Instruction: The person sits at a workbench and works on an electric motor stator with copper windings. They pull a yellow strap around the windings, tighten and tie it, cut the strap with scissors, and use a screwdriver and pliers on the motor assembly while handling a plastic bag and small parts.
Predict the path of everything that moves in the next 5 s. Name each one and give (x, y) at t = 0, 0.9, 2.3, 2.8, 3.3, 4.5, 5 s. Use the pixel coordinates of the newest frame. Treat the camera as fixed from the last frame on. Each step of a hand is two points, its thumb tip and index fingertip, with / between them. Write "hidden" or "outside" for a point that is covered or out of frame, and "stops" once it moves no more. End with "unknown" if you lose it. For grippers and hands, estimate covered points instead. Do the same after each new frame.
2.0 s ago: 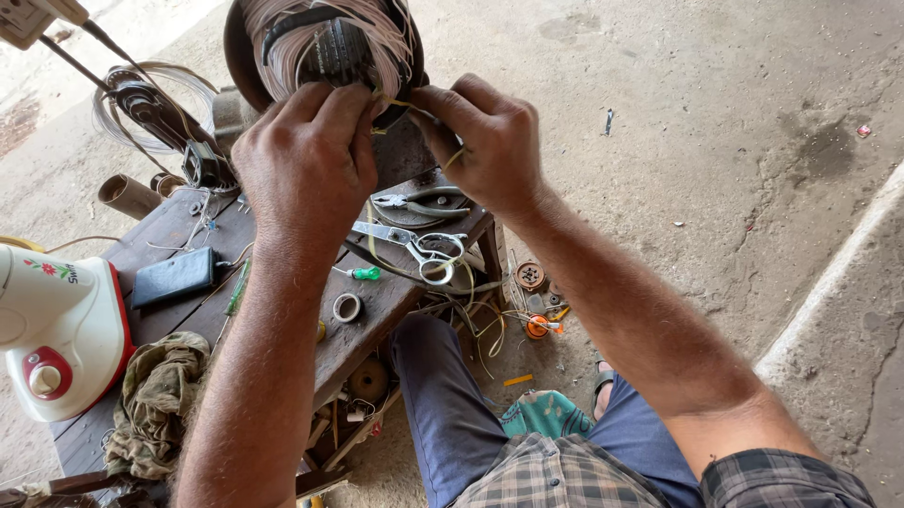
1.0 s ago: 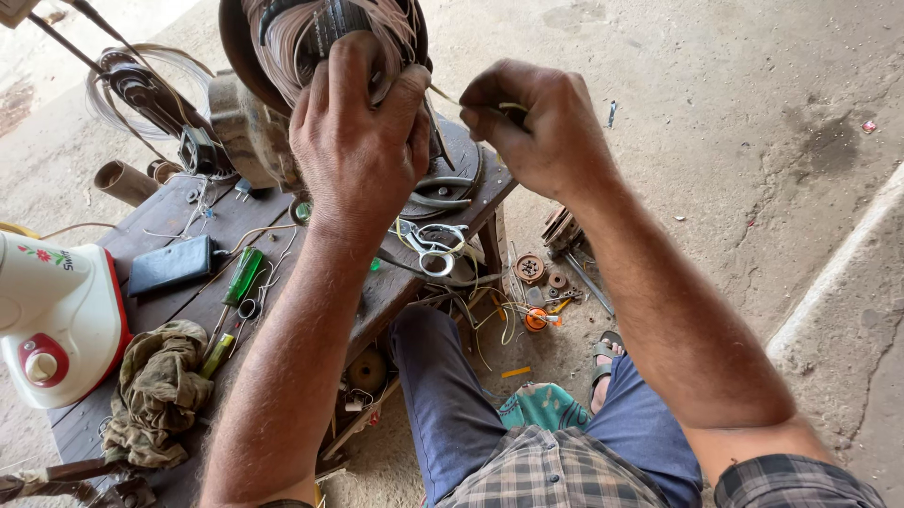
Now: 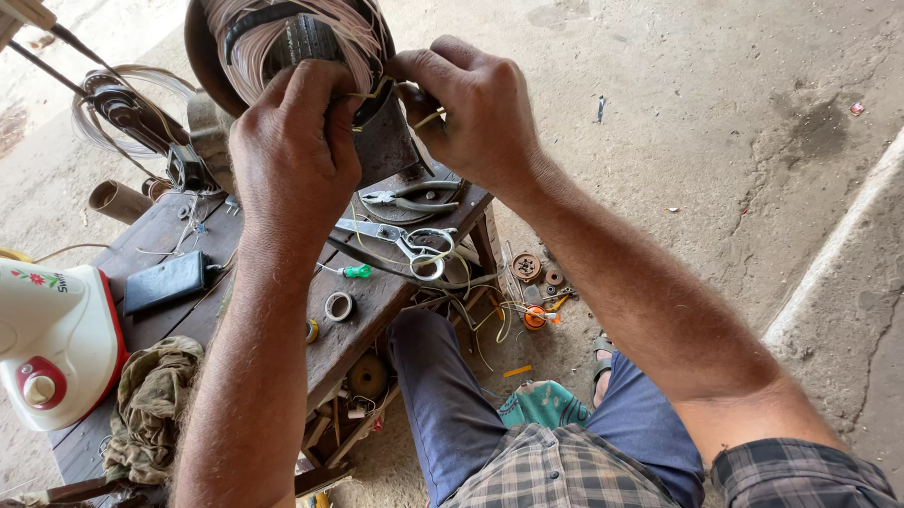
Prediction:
yellow strap: (388, 83) (395, 94) (397, 69) (390, 83) (387, 106) (386, 114) (396, 69)
left hand: (353, 92)/(346, 85) (379, 138)/(356, 125) (357, 123)/(348, 103) (355, 111)/(344, 92) (381, 115)/(346, 109) (360, 126)/(336, 115) (369, 115)/(349, 61)
right hand: (404, 88)/(391, 63) (439, 115)/(425, 85) (423, 69)/(417, 53) (433, 83)/(417, 68) (409, 113)/(407, 86) (389, 116)/(396, 99) (426, 74)/(424, 64)

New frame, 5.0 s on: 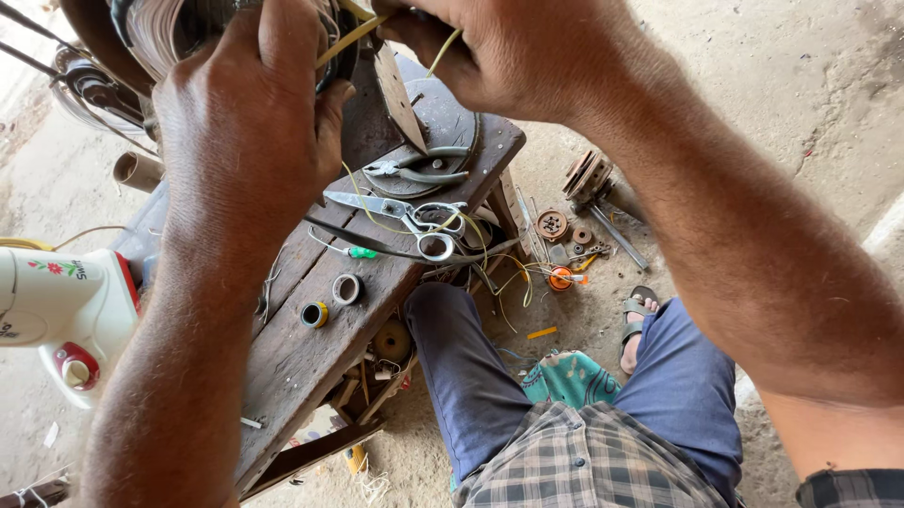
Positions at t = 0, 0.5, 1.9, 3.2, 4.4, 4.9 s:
yellow strap: (362, 30) (353, 36) (369, 93) (337, 109) (328, 151) (328, 151)
left hand: (337, 92)/(293, 27) (326, 87)/(297, 43) (356, 68)/(313, 81) (332, 80)/(280, 82) (255, 232)/(248, 239) (339, 282)/(324, 259)
right hand: (402, 33)/(399, 19) (393, 52)/(359, 4) (402, 107)/(374, 71) (363, 125)/(352, 114) unknown

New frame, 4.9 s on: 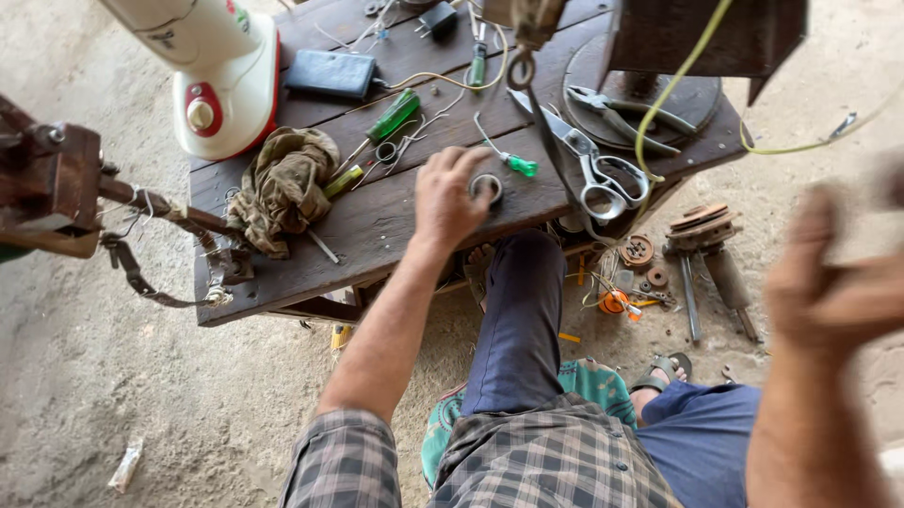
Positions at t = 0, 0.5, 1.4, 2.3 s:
green-handled wire hook tool: (511, 161) (512, 149) (480, 124) outside
left hand: (485, 179)/(487, 149) (511, 138)/(518, 122) (490, 119)/(496, 108) (735, 157)/(743, 110)
right hand: (759, 201)/(785, 188) (533, 206)/(543, 172) (540, 186)/(545, 163) outside

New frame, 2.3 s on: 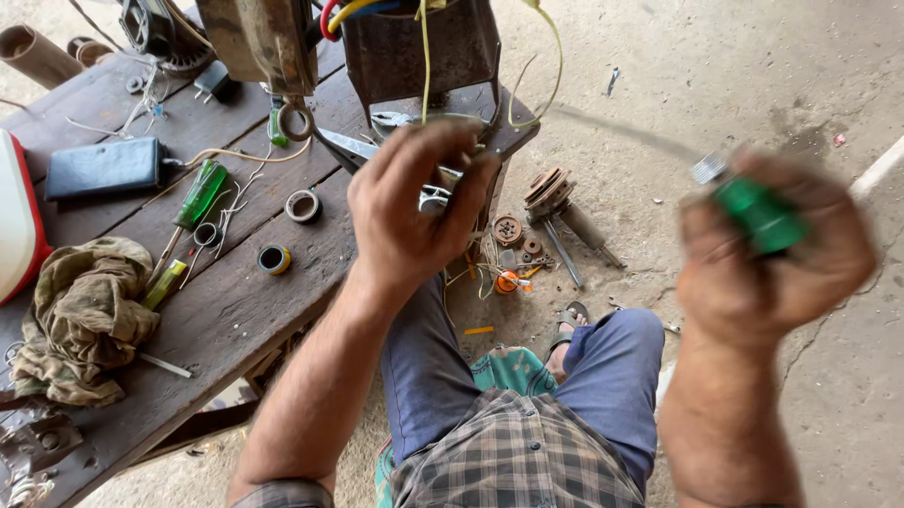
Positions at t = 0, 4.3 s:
yellow strap: (427, 56) outside
left hand: (496, 158)/(479, 120) (428, 41)/(409, 25)
right hand: (699, 195)/(738, 163) (559, 8)/(553, 6)

